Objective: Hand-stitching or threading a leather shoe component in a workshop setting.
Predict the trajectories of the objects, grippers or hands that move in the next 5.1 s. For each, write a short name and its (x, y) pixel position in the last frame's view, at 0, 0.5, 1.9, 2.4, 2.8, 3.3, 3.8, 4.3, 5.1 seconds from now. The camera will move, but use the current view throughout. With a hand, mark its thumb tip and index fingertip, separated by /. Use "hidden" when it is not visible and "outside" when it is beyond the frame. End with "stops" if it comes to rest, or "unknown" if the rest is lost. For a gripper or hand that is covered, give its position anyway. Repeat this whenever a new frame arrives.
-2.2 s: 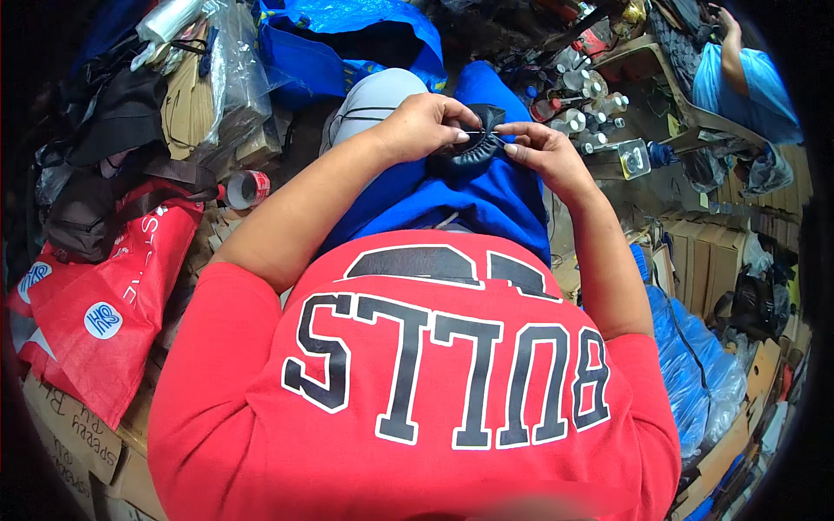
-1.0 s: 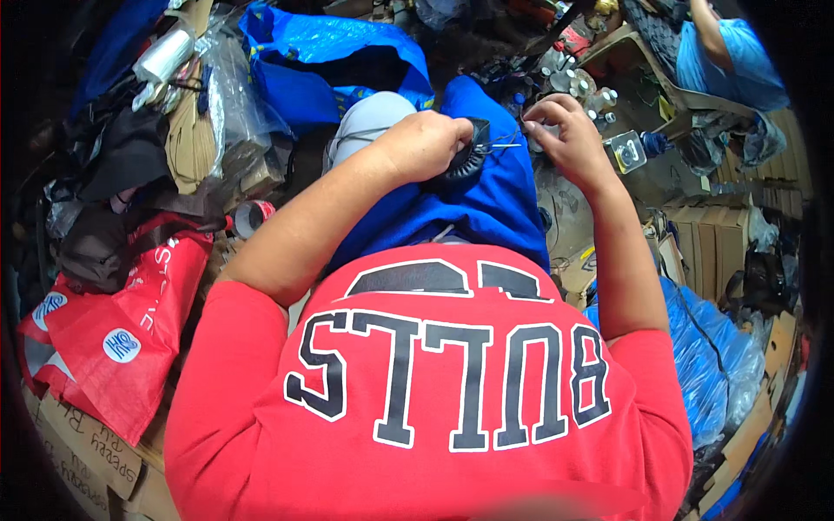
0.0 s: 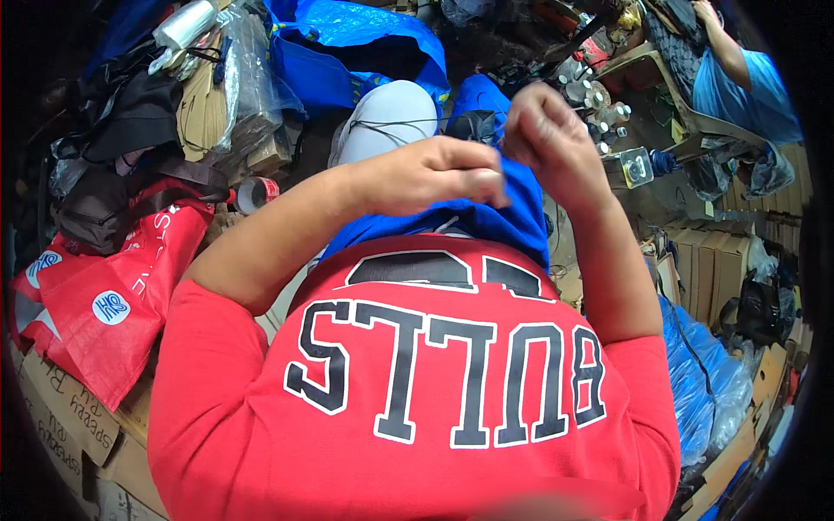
black leather shoe: (469, 130) (469, 130) (464, 148) (466, 153) (468, 156) (464, 144) (464, 144) (475, 145) (469, 151)
long black thread: (395, 126) (372, 98) (374, 94) (372, 96) (370, 98) (436, 135) (457, 133) (379, 110) (381, 101)
steel sewing needle: hidden hidden (497, 139) (491, 145) (492, 129) (419, 134) (413, 65) hidden hidden
left hand: (493, 170)/(489, 191) (100, 81)/(96, 82) (485, 140)/(484, 133) (483, 147)/(493, 143) (480, 150)/(496, 144) (416, 142)/(410, 130) (428, 56)/(409, 92) (458, 182)/(466, 159) (495, 138)/(493, 122)
right hand: (529, 115)/(514, 125) (678, 281)/(683, 274) (510, 143)/(505, 135) (509, 160)/(502, 150) (511, 148)/(501, 149) (504, 160)/(512, 153) (564, 115)/(560, 148) (483, 132)/(492, 118) (499, 157)/(512, 174)

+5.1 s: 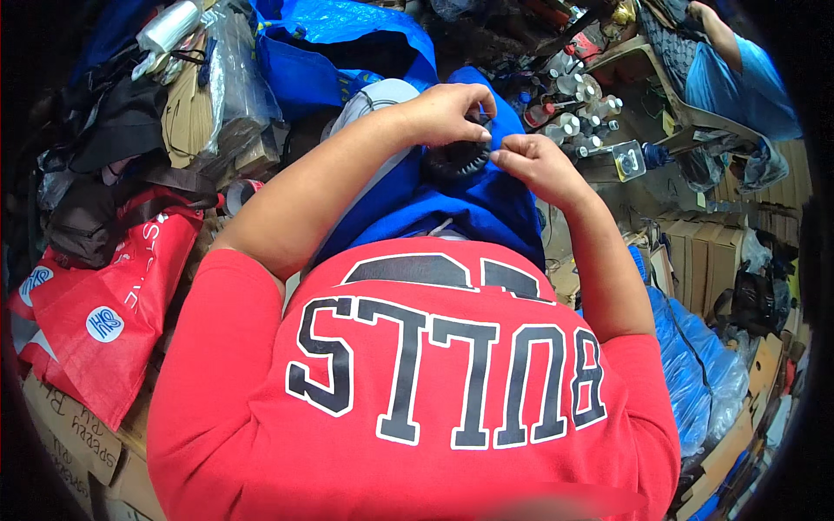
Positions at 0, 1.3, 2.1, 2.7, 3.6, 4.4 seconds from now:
steel sewing needle: hidden hidden hidden (469, 140) hidden (487, 148)
left hand: (486, 135)/(484, 119) (479, 141)/(493, 137) (469, 125)/(483, 119) (441, 140)/(457, 136) (459, 138)/(474, 137) (461, 147)/(459, 141)
right hand: (491, 155)/(504, 171) (512, 166)/(501, 151) (504, 161)/(495, 144) (506, 168)/(492, 149) (505, 160)/(490, 147) (499, 154)/(505, 151)

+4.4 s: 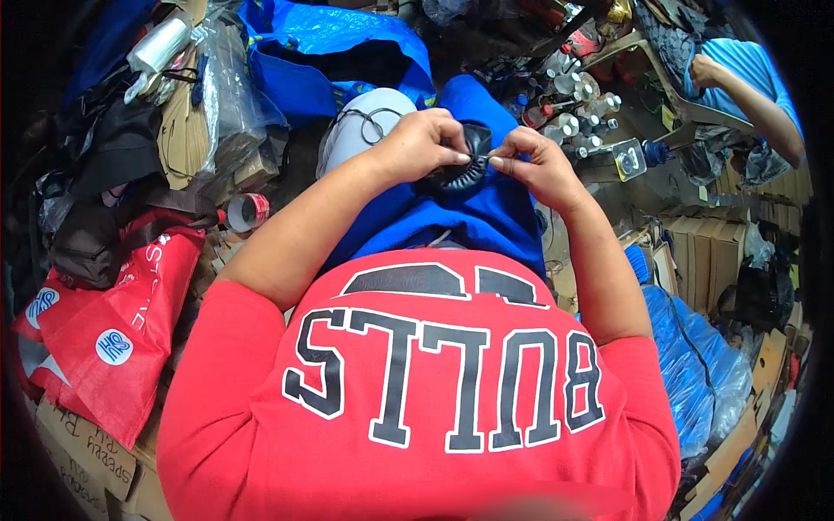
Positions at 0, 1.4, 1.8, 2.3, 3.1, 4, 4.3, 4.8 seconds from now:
long black thread: (367, 121) (382, 133) (391, 120) (299, 80) (391, 127) (355, 117) (357, 113) (354, 109)
steel sewing needle: (485, 158) (547, 160) hidden hidden hidden (491, 148) (488, 153) (442, 147)
left hand: (458, 158)/(457, 152) (354, 139)/(355, 137) (442, 188)/(432, 192) (136, 53)/(138, 42) (349, 102)/(353, 87) (486, 145)/(484, 141) (482, 152)/(490, 145) (475, 154)/(489, 146)
right hand: (497, 163)/(503, 160) (553, 158)/(552, 156) (510, 153)/(499, 155) (646, 252)/(650, 240) (567, 160)/(561, 154) (504, 150)/(499, 145) (504, 163)/(498, 153) (501, 156)/(495, 153)

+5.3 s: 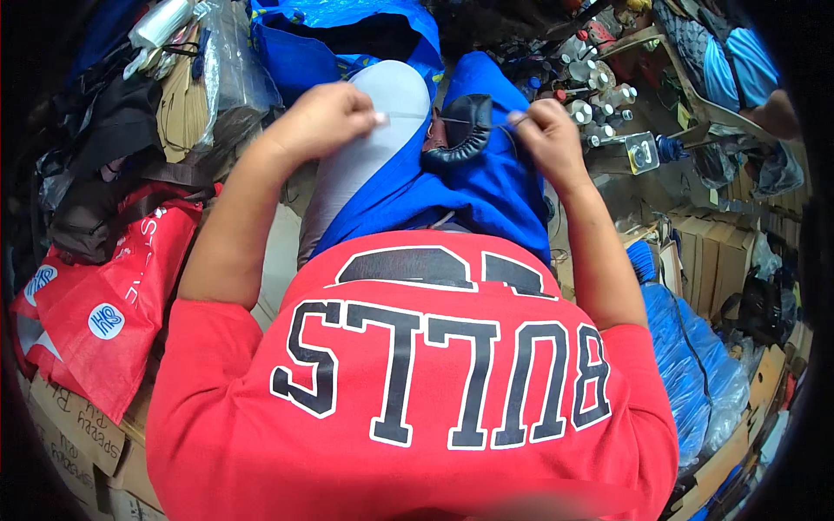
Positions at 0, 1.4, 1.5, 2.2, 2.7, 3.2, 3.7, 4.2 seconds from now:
black leather shoe: (459, 130) (478, 143) (476, 138) (465, 150) (463, 141) stops
long black thread: (437, 119) (359, 103) (362, 95) (353, 90) (363, 72) (354, 75) (356, 79) (363, 74)
steel sewing needle: (506, 125) (518, 160) (517, 161) (511, 167) (500, 137) (503, 140) (505, 140) (496, 131)
left hand: (380, 118)/(366, 119) (448, 166)/(457, 149) (455, 151)/(460, 137) (503, 149)/(497, 135) (487, 127)/(497, 124) (485, 127)/(497, 126) (495, 133)/(508, 130) (455, 118)/(469, 93)
right hand: (518, 117)/(523, 123) (496, 129)/(505, 145) (489, 122)/(500, 134) (517, 176)/(542, 196) (529, 160)/(517, 143) (527, 155)/(517, 144) (524, 149)/(513, 141) (512, 149)/(504, 130)

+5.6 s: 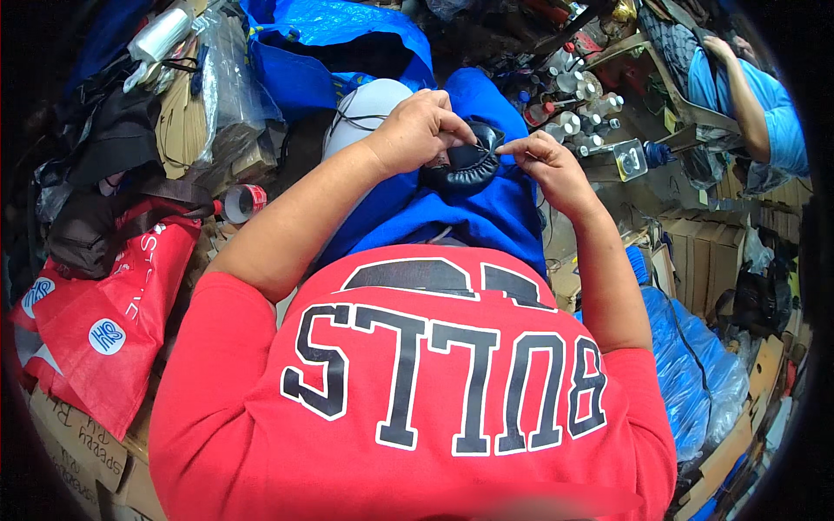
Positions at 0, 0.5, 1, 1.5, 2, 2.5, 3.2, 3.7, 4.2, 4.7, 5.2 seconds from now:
long black thread: (356, 117) (354, 111) (359, 113) (356, 105) (369, 108) (360, 106) (377, 117) (340, 95) (390, 97) (360, 99) (359, 97)
steel sewing needle: (480, 147) (485, 148) (480, 140) (505, 146) (520, 152) hidden hidden hidden hidden (513, 132) (488, 143)
steel sewing needle: (494, 152) (494, 152) (494, 142) (528, 135) (560, 130) hidden hidden hidden hidden hidden hidden
left hand: (455, 144)/(472, 140) (465, 144)/(480, 143) (466, 147)/(476, 137) (463, 148)/(462, 140) (473, 144)/(477, 140) (451, 146)/(456, 141) (476, 171)/(471, 192) unknown
right hand: (515, 159)/(500, 154) (513, 167)/(497, 153) (501, 160)/(493, 144) (514, 153)/(517, 155) (557, 133)/(562, 129) (502, 153)/(501, 153) (579, 105)/(553, 121) (665, 275)/(669, 274) (521, 164)/(533, 177) (533, 141)/(526, 129) (505, 145)/(499, 139)

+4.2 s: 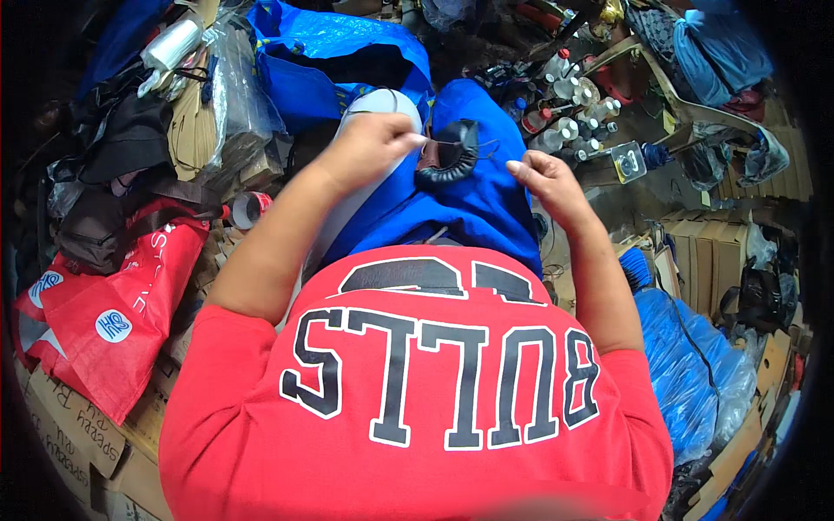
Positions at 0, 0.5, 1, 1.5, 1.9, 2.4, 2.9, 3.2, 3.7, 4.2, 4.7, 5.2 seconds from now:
black leather shoe: (450, 152) (451, 154) (452, 157) (455, 160) (458, 162) (452, 161) (451, 153) (451, 153) (451, 153) (464, 154) (454, 154) (459, 169)
long black thread: (388, 104) (360, 107) (359, 105) (360, 104) (359, 105) (360, 105) (446, 142) (495, 135) (428, 119) (390, 116) (414, 117) (414, 106)
steel sewing needle: hidden (506, 134) (483, 145) (482, 154) (480, 153) hidden hidden hidden (432, 115) hidden hidden hidden
steel sewing needle: hidden hidden hidden hidden hidden hidden hidden hidden (503, 155) (502, 162) (500, 170) (499, 178)
left hand: (408, 144)/(402, 142) (448, 133)/(455, 116) (474, 145)/(473, 141) (470, 154)/(483, 148) (469, 153)/(485, 147) (471, 144)/(484, 135) (420, 153)/(422, 139) (411, 72)/(427, 88) (399, 73)/(399, 95) (450, 188)/(455, 165) (413, 113)/(411, 99) (491, 160)/(486, 143)
right hand: (515, 165)/(527, 177) (525, 142)/(518, 131) (499, 147)/(492, 141) (497, 167)/(490, 157) (498, 166)/(490, 158) (495, 150)/(493, 147) (502, 149)/(496, 153) (535, 112)/(522, 120) (555, 140)/(541, 156) (472, 142)/(483, 134) (481, 141)/(496, 142) (502, 186)/(522, 200)

